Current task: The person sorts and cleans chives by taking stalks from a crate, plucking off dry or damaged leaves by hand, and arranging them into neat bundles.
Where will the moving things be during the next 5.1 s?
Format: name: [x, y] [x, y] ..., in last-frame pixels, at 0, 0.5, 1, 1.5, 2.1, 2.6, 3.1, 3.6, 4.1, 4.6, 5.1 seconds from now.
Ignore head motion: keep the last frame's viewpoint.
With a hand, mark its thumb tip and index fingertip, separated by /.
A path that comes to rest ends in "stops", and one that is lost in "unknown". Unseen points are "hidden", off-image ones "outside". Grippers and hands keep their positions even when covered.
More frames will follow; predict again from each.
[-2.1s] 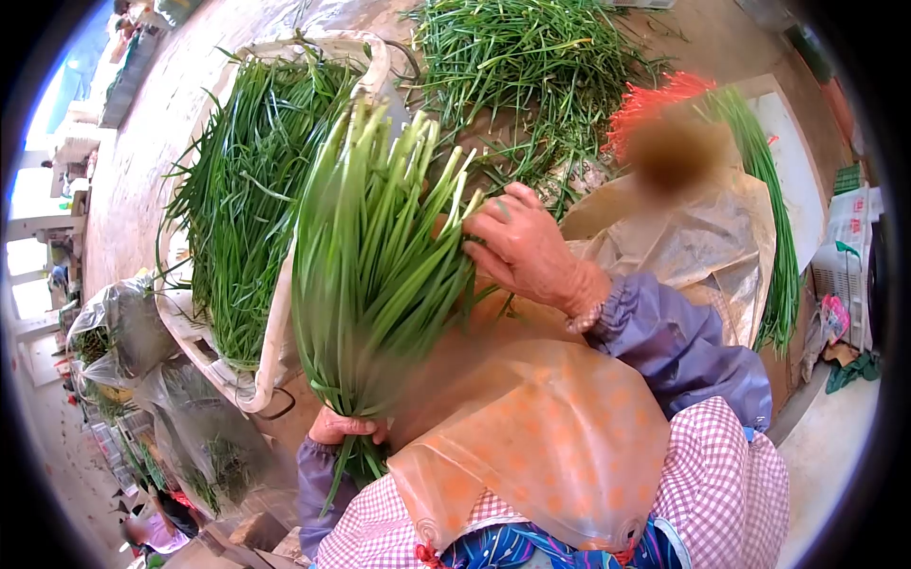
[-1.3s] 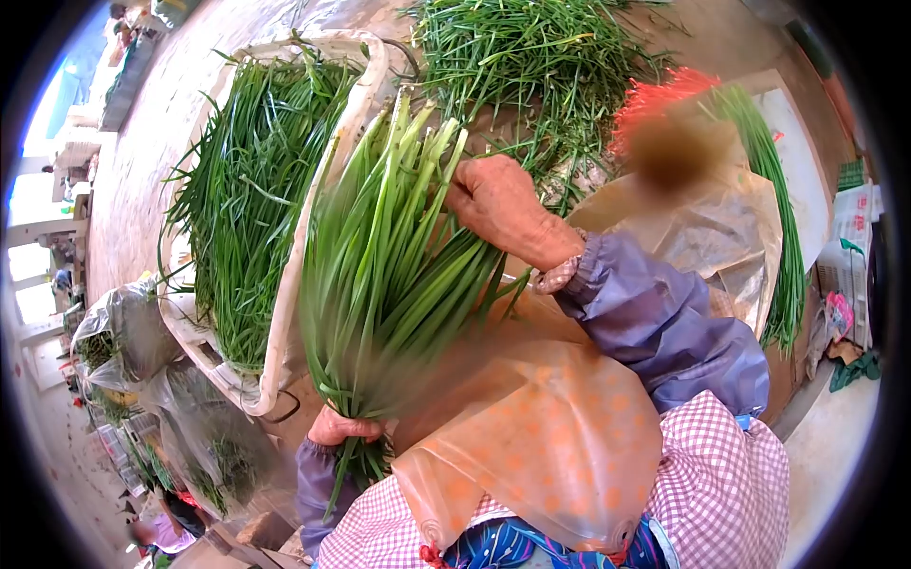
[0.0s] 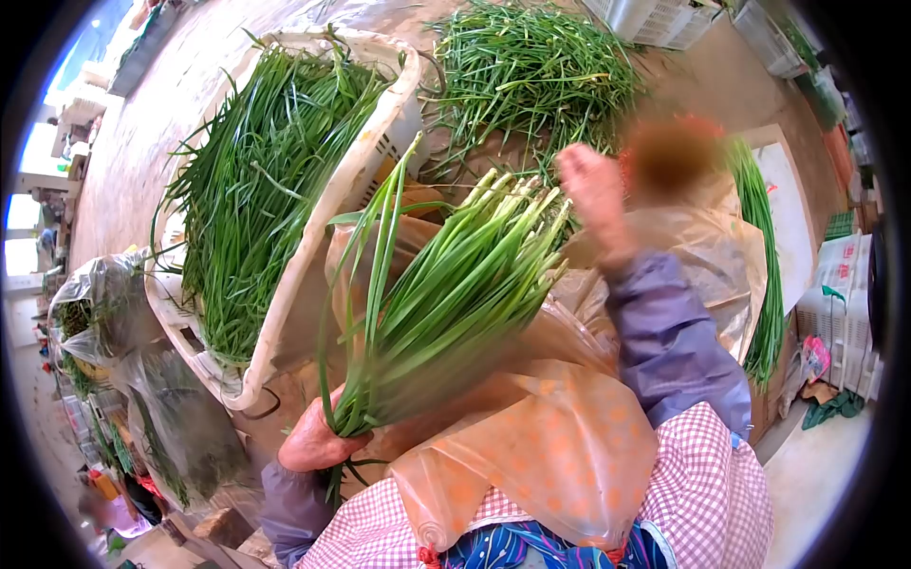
bunch of green chives: [444, 296] [449, 297] [446, 310] [446, 315] [458, 314] [448, 326] [443, 328] [433, 334] [454, 322] [458, 318] [452, 313]
left hand: [369, 438]/[373, 391] [371, 440]/[375, 405] [373, 437]/[377, 392] [371, 434]/[379, 398] [374, 436]/[383, 405] [377, 440]/[381, 390] [387, 444]/[394, 396] [391, 456]/[397, 415] [374, 446]/[378, 414] [383, 449]/[387, 426] [384, 447]/[383, 430]
right hand: [568, 149]/[559, 160] [564, 139]/[549, 152] [461, 245]/[457, 217] [487, 229]/[479, 216] [583, 132]/[589, 130] [502, 228]/[508, 225] [562, 172]/[558, 155] [412, 400]/[401, 387] [644, 139]/[611, 132] [557, 224]/[566, 218] [555, 202]/[555, 198]

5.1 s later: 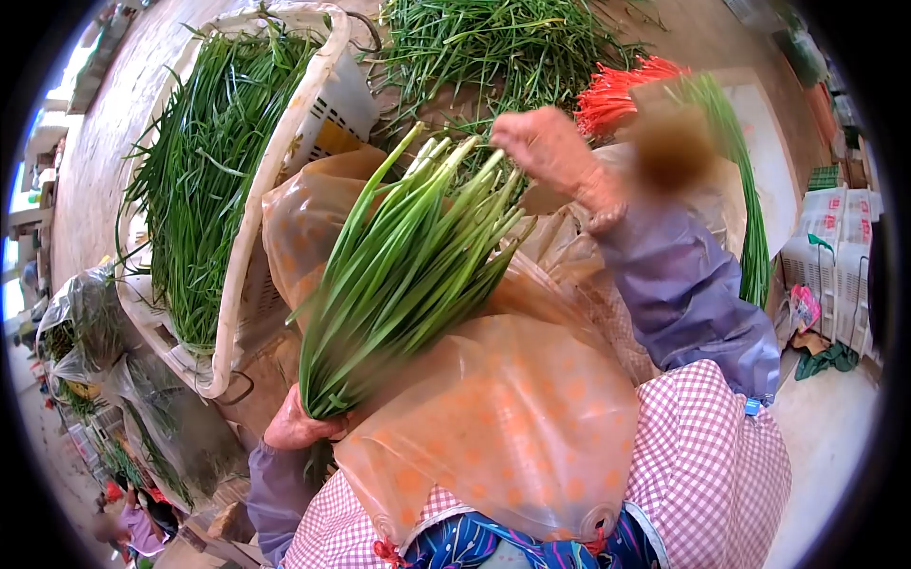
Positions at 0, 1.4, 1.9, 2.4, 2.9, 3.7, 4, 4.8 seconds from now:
left hand: [347, 418]/[343, 400] [347, 422]/[340, 402] [348, 424]/[348, 403] [350, 424]/[347, 401] [350, 426]/[348, 397] [352, 424]/[351, 385] [351, 423]/[349, 390] [330, 430]/[331, 397]
right hand: [495, 142]/[496, 137] [564, 73]/[564, 68] [431, 201]/[427, 206] [438, 205]/[441, 212] [570, 81]/[567, 74] [452, 163]/[452, 156] [468, 120]/[472, 122] [549, 89]/[542, 77]

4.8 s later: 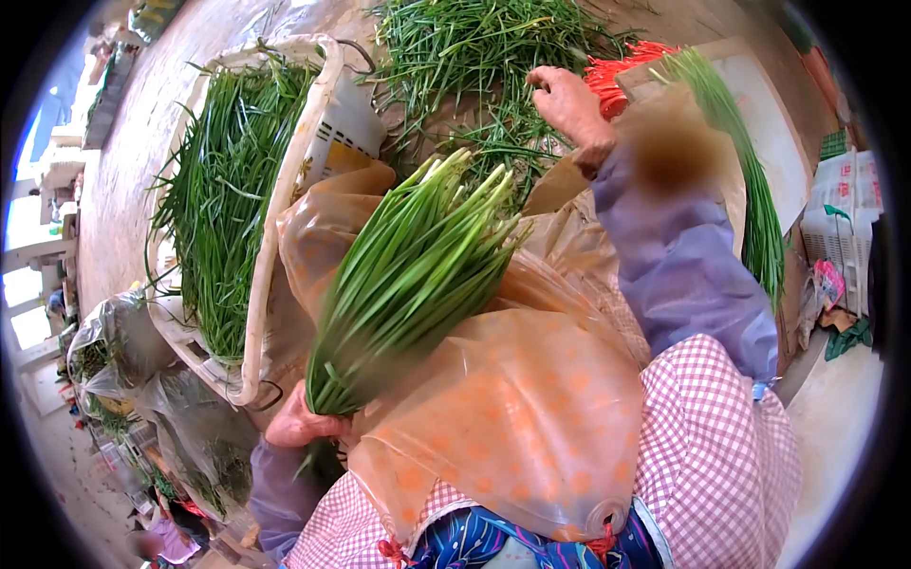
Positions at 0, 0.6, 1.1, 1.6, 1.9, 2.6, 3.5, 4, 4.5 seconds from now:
bunch of green chives: [406, 277] [311, 79] [408, 290] [433, 277] [468, 277] [420, 271] [408, 269] [394, 266] [395, 265]
left hand: [347, 425]/[348, 394] [197, 262]/[197, 170] [356, 435]/[328, 382] [394, 263]/[400, 176] [415, 299]/[445, 209] [379, 307]/[408, 263] [359, 307]/[385, 261] [378, 307]/[389, 250] [368, 311]/[379, 245]
right hand: [535, 88]/[527, 78] [460, 155]/[438, 172] [415, 160]/[366, 163] [463, 120]/[374, 162] [543, 128]/[490, 141] [511, 127]/[504, 120] [539, 25]/[510, 35] [427, 176]/[434, 151] [546, 47]/[517, 43]

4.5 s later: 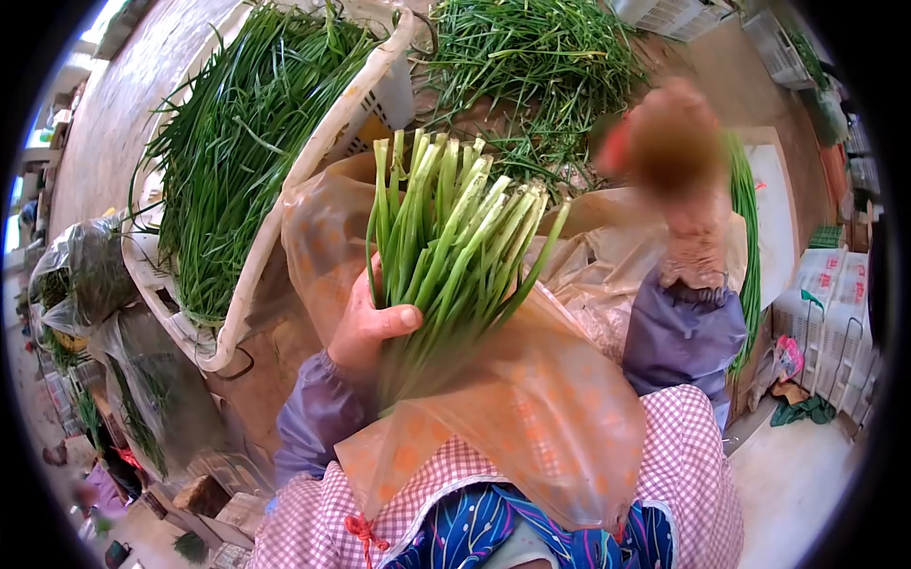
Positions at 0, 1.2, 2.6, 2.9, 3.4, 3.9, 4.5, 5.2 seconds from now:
bunch of green chives: [448, 270] [450, 280] [455, 281] [457, 279] [459, 277] [459, 286] [460, 279] [462, 277]
left hand: [422, 316]/[425, 242] [457, 242]/[478, 222] [420, 228]/[438, 206] [416, 220]/[438, 202] [430, 228]/[455, 227] [420, 221]/[451, 221] [423, 221]/[446, 221] [462, 269]/[459, 219]
right hand: [662, 125]/[635, 106] [533, 174]/[527, 167] [452, 184]/[447, 166] [453, 215]/[429, 184] [565, 79]/[558, 76] [456, 198]/[456, 189] [527, 100]/[540, 119] [575, 199]/[516, 177]

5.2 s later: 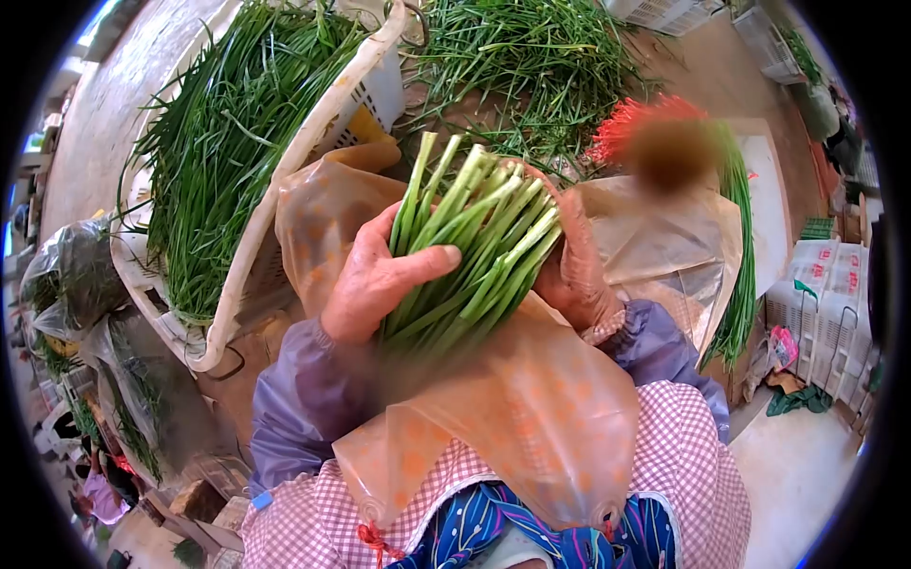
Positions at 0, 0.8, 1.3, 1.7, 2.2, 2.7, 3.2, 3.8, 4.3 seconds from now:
bunch of green chives: [458, 263] [433, 287] [559, 174] [587, 159] [644, 186] [636, 200] [622, 207] [617, 197] [624, 115]
left hand: [459, 254]/[453, 205] [464, 236]/[483, 236] [439, 300]/[470, 223] [390, 241]/[413, 163] [656, 161]/[658, 139] [669, 143]/[661, 130] [656, 130]/[657, 117] outside [471, 150]/[534, 213]
right hand: [573, 182]/[511, 162] [481, 161]/[448, 123] [746, 52]/[733, 30] [772, 93]/[770, 79] [743, 92]/[748, 69] [708, 94]/[717, 72] [676, 87]/[686, 72] [710, 101]/[715, 74] [528, 251]/[521, 230]

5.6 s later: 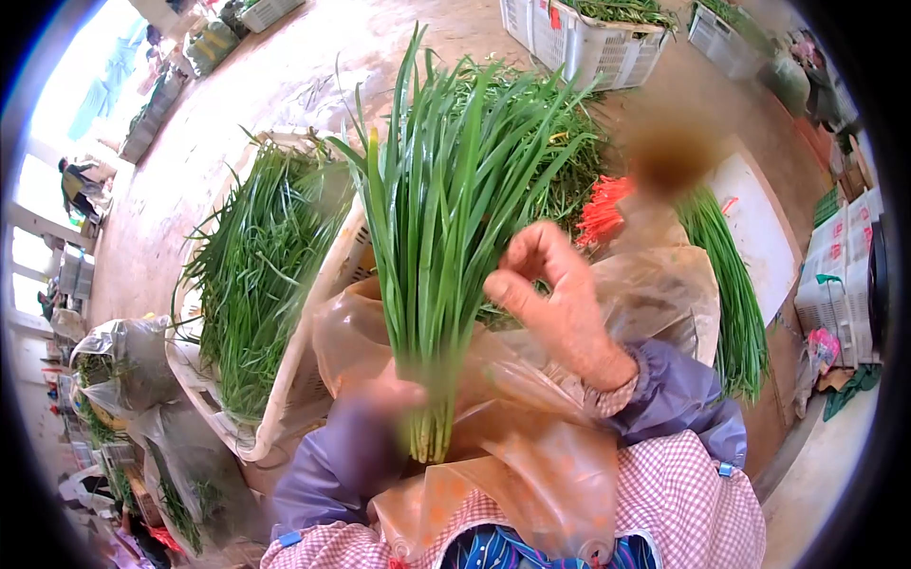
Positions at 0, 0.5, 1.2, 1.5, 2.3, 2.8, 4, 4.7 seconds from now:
bunch of green chives: [441, 228] [430, 240] [431, 253] [429, 259] [423, 268] [426, 271] [416, 294] [409, 292]
left hand: [442, 381]/[456, 369] [458, 385]/[466, 348] [416, 390]/[456, 374] [415, 393]/[450, 372] [421, 395]/[460, 364] [426, 388]/[467, 361] [432, 366]/[463, 332] [429, 360]/[452, 328]
right hand: [490, 293]/[504, 262] [445, 384]/[434, 338] [496, 380]/[494, 362] [483, 287]/[481, 274] [481, 289]/[489, 251] [474, 289]/[480, 275] [516, 262]/[515, 265] [576, 218]/[577, 218]

